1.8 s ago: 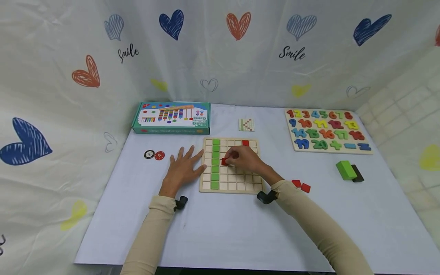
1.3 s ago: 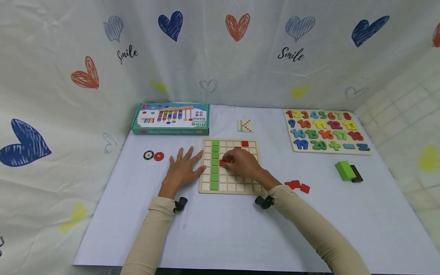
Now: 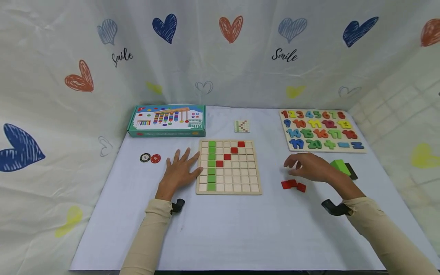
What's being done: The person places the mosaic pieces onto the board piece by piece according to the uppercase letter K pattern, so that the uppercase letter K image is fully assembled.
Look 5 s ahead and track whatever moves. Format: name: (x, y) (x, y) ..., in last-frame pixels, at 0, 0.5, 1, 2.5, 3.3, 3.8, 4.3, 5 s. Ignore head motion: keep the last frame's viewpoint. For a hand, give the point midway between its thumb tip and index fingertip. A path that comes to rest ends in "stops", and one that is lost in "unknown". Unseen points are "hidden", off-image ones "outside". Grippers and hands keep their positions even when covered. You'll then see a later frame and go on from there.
red square mosaic tile: (301, 187) (301, 187) (301, 187) (283, 177) (273, 163) (233, 167) (228, 170) (227, 171)
right hand: (292, 172) (305, 187) (306, 188) (289, 178) (278, 163) (239, 167) (232, 171) (232, 171)

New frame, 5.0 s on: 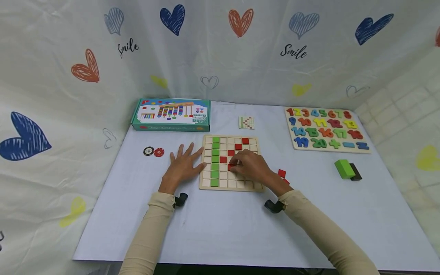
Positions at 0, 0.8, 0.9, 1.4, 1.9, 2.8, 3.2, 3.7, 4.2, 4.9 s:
red square mosaic tile: (282, 173) (282, 173) (282, 173) (284, 176) (284, 175) (282, 172) (264, 164) (241, 174) stops
right hand: (236, 168) (276, 163) (282, 166) (286, 173) (286, 175) (285, 171) (268, 163) (246, 174) (246, 175) (244, 177)

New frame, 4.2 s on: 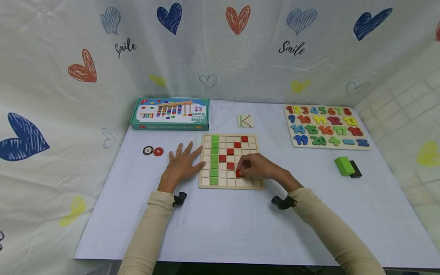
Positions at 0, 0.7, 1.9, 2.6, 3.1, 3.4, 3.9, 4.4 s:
red square mosaic tile: hidden hidden (283, 181) (285, 177) (280, 173) (261, 174) (248, 180) (248, 181)
right hand: (245, 173) (243, 175) (288, 182) (290, 178) (285, 174) (268, 173) (253, 181) (254, 184)

